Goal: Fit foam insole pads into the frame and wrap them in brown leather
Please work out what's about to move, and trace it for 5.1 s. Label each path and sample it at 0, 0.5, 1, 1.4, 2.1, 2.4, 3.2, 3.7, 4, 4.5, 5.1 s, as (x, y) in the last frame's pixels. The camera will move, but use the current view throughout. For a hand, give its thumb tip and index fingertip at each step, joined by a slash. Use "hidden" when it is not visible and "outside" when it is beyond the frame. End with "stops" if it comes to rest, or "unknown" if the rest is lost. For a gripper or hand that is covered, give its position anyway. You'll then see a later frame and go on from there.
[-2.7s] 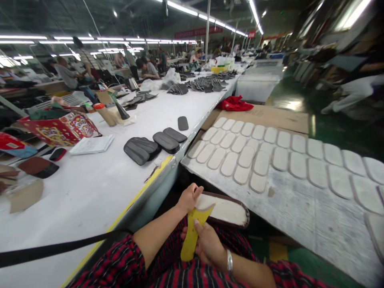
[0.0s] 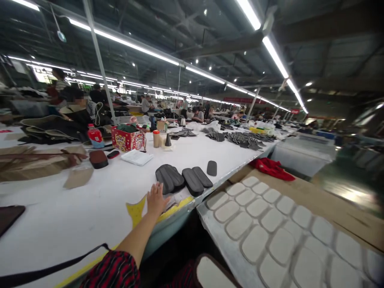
oval frame with brown leather sleeve: (213, 274) (213, 274) (213, 274) (213, 274) (213, 274) (213, 274) (213, 274) outside outside outside outside
brown leather oval piece: hidden (178, 190) outside outside outside outside outside outside outside outside outside
left hand: (168, 198)/(163, 186) (177, 192)/(176, 191) (204, 272)/(204, 280) (205, 261)/(198, 269) (203, 261)/(197, 269) (204, 263)/(197, 270) (204, 263)/(195, 271) (202, 263)/(198, 263) outside outside outside

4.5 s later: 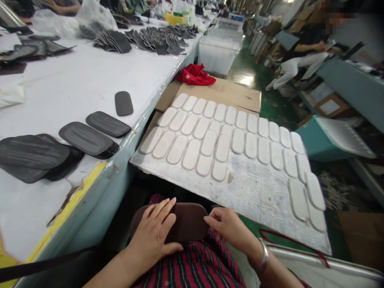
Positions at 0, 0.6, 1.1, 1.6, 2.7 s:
oval frame with brown leather sleeve: (177, 229) (168, 236) (170, 243) (157, 245) (161, 244)
brown leather oval piece: (177, 222) (169, 224) (170, 225) (162, 226) (165, 225)
left hand: (181, 246)/(176, 222) (195, 245)/(202, 220) (191, 254)/(205, 244) (139, 242)/(136, 217) (124, 225)/(143, 213)
right hand: (207, 216)/(210, 226) (207, 220)/(210, 227) (209, 229)/(211, 209) (183, 258)/(177, 217) (191, 252)/(191, 207)

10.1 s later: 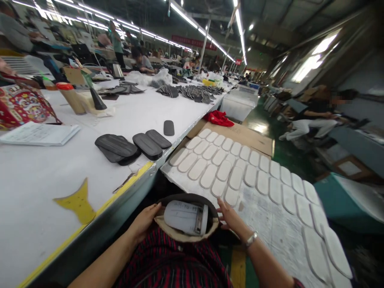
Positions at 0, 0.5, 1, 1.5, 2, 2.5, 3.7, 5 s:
oval frame with brown leather sleeve: (187, 218) (193, 219) (192, 216) (192, 218) (193, 219) (195, 220) stops

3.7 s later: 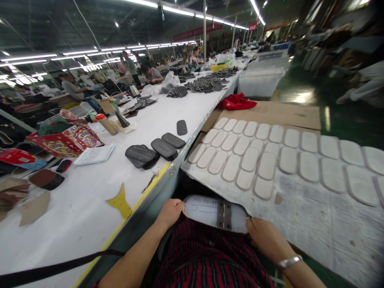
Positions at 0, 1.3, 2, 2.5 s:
left hand: (182, 205)/(183, 212) (187, 199)/(185, 211) (187, 206)/(187, 211) (186, 204)/(184, 212)
right hand: (254, 229)/(249, 229) (250, 221)/(249, 232) stops

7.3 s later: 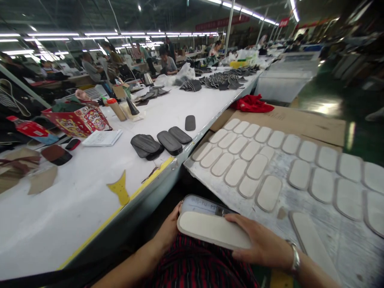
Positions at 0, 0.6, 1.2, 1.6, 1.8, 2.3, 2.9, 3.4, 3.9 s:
oval frame with brown leather sleeve: (207, 208) (210, 215) (206, 213) (207, 216) (207, 216) (209, 215) (206, 215) (213, 220) (211, 217)
white foam insole pad: (214, 230) (210, 217) (208, 210) (211, 214) (212, 214) (212, 212) (209, 212) (213, 218) (211, 213)
left hand: (191, 213)/(188, 199) (186, 209)/(186, 199) (213, 258)/(219, 222) (218, 253)/(235, 228) (217, 246)/(237, 228) (218, 238)/(237, 226) (218, 257)/(235, 227) (175, 195)/(176, 196) (187, 201)/(185, 196)
right hand: (237, 255)/(227, 217) (228, 238)/(222, 211) (225, 242)/(222, 206) (274, 222)/(271, 207) (275, 226)/(272, 223) (246, 234)/(251, 242) (245, 226)/(250, 234) (242, 227)/(249, 234) (242, 225)/(248, 227)

